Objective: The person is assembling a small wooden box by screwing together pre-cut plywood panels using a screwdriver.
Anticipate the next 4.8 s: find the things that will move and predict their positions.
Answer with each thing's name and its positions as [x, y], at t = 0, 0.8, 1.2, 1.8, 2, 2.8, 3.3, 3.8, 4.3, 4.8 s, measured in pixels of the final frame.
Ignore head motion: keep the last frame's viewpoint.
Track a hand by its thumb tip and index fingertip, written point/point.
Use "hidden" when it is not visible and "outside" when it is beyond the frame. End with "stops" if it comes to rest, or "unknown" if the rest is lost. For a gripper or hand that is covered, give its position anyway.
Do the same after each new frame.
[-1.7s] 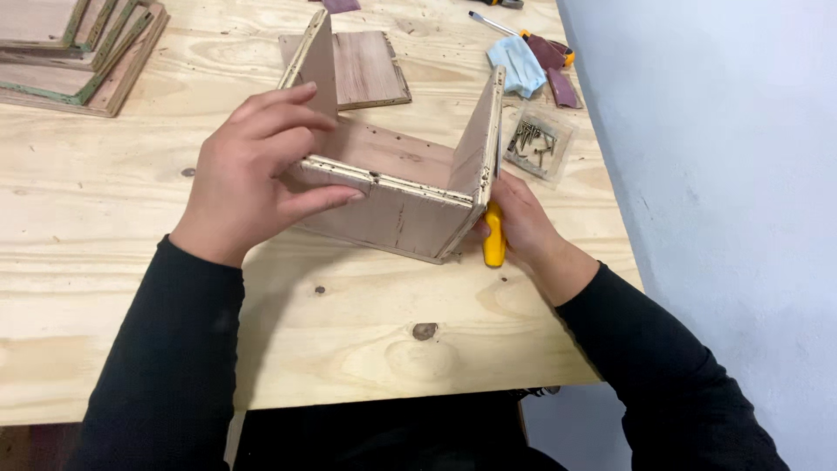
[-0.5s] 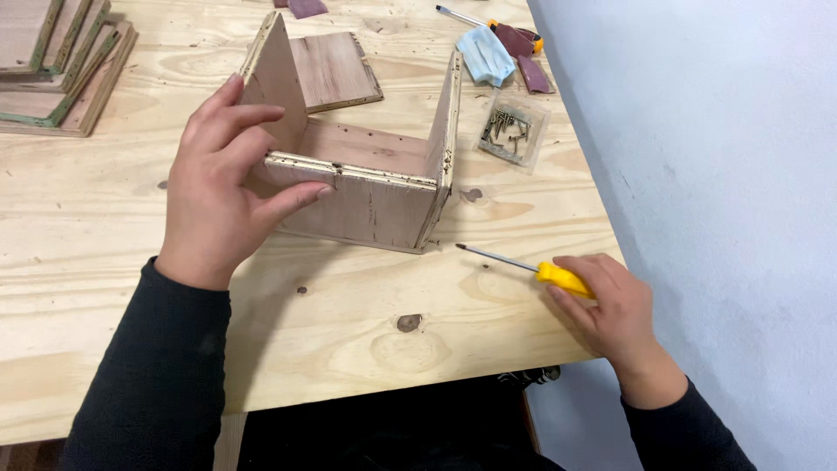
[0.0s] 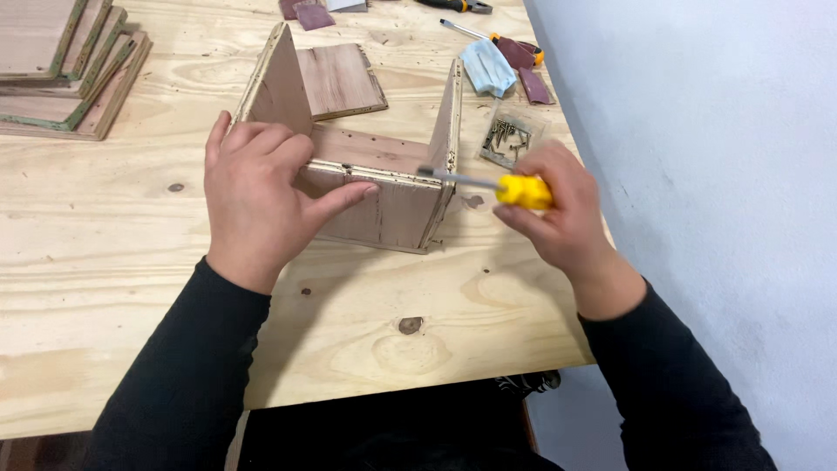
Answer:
partly assembled plywood box: [360, 164] [359, 164] [349, 144] [351, 144] [350, 144] [349, 142] [347, 143] [343, 148] [338, 141] [332, 149]
yellow-handled screwdriver: [504, 187] [483, 211] [483, 219] [473, 227] [471, 231] [461, 232] [461, 234] [467, 323] stops
left hand: [376, 194]/[308, 177] [389, 190]/[328, 166] [448, 197]/[429, 187] [443, 195]/[433, 180] [440, 196]/[430, 176] [441, 202]/[420, 181] [443, 197]/[422, 177] [474, 147]/[483, 131] [464, 157]/[471, 142] [464, 152]/[469, 139]
right hand: [492, 208]/[507, 182] [426, 206]/[469, 186] [433, 211]/[476, 193] [426, 208]/[471, 199] [426, 208]/[469, 200] [419, 210]/[465, 200] [421, 206]/[462, 201] [412, 292]/[444, 251] [413, 265]/[422, 267] [417, 237]/[420, 233]

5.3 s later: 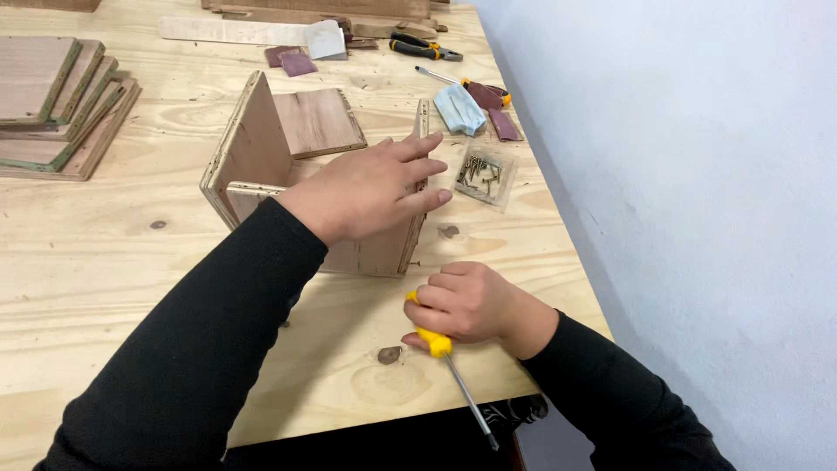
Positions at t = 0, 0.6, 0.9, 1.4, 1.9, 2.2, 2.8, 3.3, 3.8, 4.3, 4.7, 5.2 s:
partly assembled plywood box: [314, 179] [315, 189] [313, 181] [314, 183] [313, 181] [313, 181] [312, 180] [312, 180] [315, 184] [314, 181] [330, 189] [326, 193]
yellow-handled screwdriver: [445, 355] [426, 356] [413, 374] [411, 346] [487, 277] [492, 293] [493, 282] [493, 277] [481, 271] [481, 270] [519, 226] [503, 239]
left hand: [443, 192]/[439, 169] [444, 222]/[432, 167] [441, 216]/[430, 163] [442, 209]/[430, 158] [442, 223]/[428, 167] [431, 218]/[425, 169] [428, 217]/[425, 167] [427, 216]/[425, 169] [429, 217]/[425, 170] [431, 218]/[422, 170] [354, 161]/[336, 127] [280, 212]/[256, 182]
right hand: [404, 334]/[412, 309] [397, 321]/[395, 313] [389, 340]/[380, 331] [386, 316]/[381, 301] [478, 298]/[501, 283] [502, 302]/[509, 286] [505, 292]/[509, 278] [509, 287]/[516, 269] [493, 275]/[494, 270] [485, 274]/[483, 269] [522, 243]/[524, 224] [508, 256]/[513, 240]

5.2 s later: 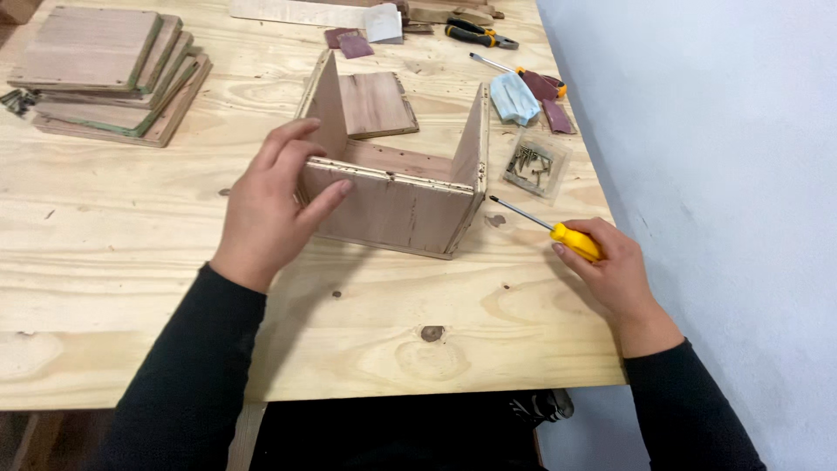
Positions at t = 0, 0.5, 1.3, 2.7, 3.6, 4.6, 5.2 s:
partly assembled plywood box: [390, 170] [416, 207] [430, 211] [429, 200] [402, 174] [391, 174] [393, 175]
yellow-handled screwdriver: [552, 230] [569, 248] [568, 168] [548, 234] [530, 194] [508, 237] [508, 237]
left hand: [347, 185]/[327, 156] [410, 295]/[394, 241] [483, 310]/[461, 256] [492, 271]/[525, 213] [490, 209]/[491, 174] [498, 189]/[483, 163] [490, 194]/[486, 168]
right hand: [556, 248]/[563, 232] [560, 259]/[543, 247] [540, 173]/[535, 171] [516, 233]/[503, 225] [490, 191]/[505, 209] [522, 156]/[523, 154] [527, 154]/[522, 139]

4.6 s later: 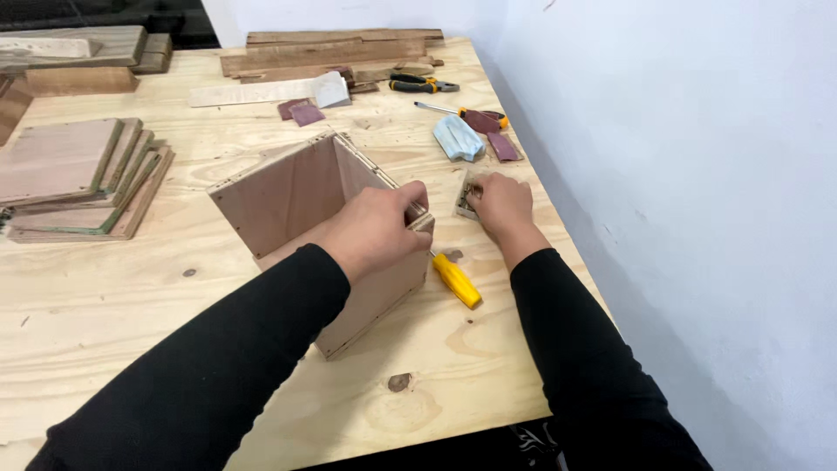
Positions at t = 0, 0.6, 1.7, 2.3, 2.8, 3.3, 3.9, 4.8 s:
yellow-handled screwdriver: [451, 275] [451, 275] [451, 275] [445, 282] [542, 288] [521, 290] [519, 286] [514, 282]
small metal screw: hidden [461, 203] [438, 229] stops
right hand: [470, 192]/[472, 190] [461, 195]/[454, 182] [428, 238]/[437, 229] [437, 272]/[460, 268] [558, 308]/[566, 286] [539, 312]/[551, 291] [539, 305]/[547, 285] [533, 294]/[532, 268]

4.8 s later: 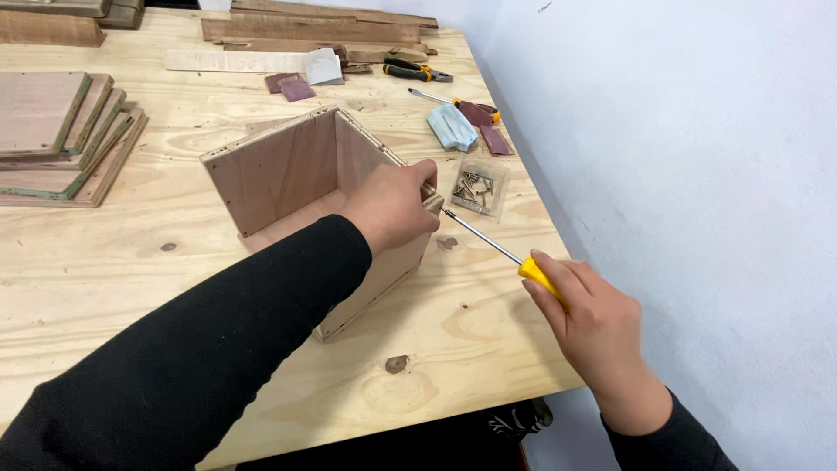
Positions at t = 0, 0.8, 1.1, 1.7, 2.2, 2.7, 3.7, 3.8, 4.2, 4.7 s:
yellow-handled screwdriver: [522, 264] [516, 255] [529, 242] [528, 245] [531, 241] [523, 244] [514, 252] [517, 249] [519, 243] [526, 245]
right hand: [536, 278]/[536, 252] [532, 281]/[531, 265] [542, 256]/[540, 233] [540, 257]/[536, 232] [541, 255]/[538, 234] [535, 269]/[540, 239] [531, 270]/[514, 267] [529, 280]/[529, 256] [534, 258]/[533, 234] [532, 260]/[530, 236]

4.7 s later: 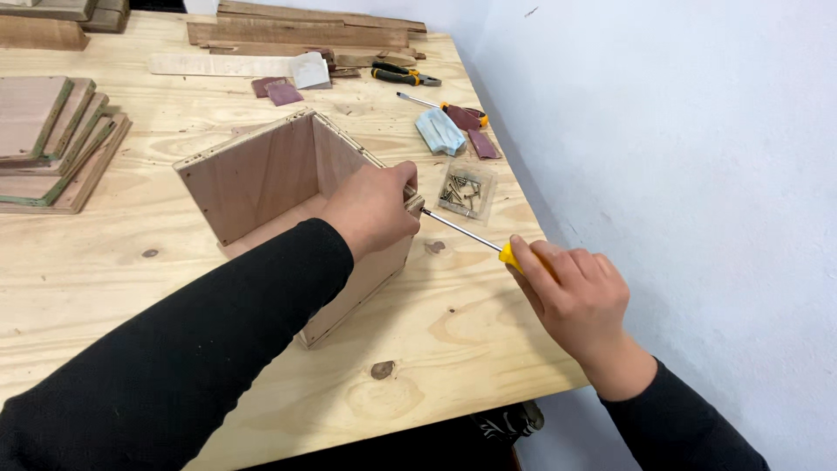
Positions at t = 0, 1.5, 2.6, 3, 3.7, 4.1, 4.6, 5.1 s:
yellow-handled screwdriver: [502, 251] [450, 273] stops
small metal screw: hidden hidden hidden hidden hidden hidden [445, 242] [406, 255]
left hand: [409, 220]/[408, 192] [420, 198]/[401, 195] stops
right hand: [515, 264]/[512, 241] [460, 199]/[464, 194] [420, 246]/[416, 243] [402, 258]/[412, 225] [424, 226]/[422, 213] [470, 192]/[468, 199] [447, 239]/[448, 223] [410, 262]/[409, 264]

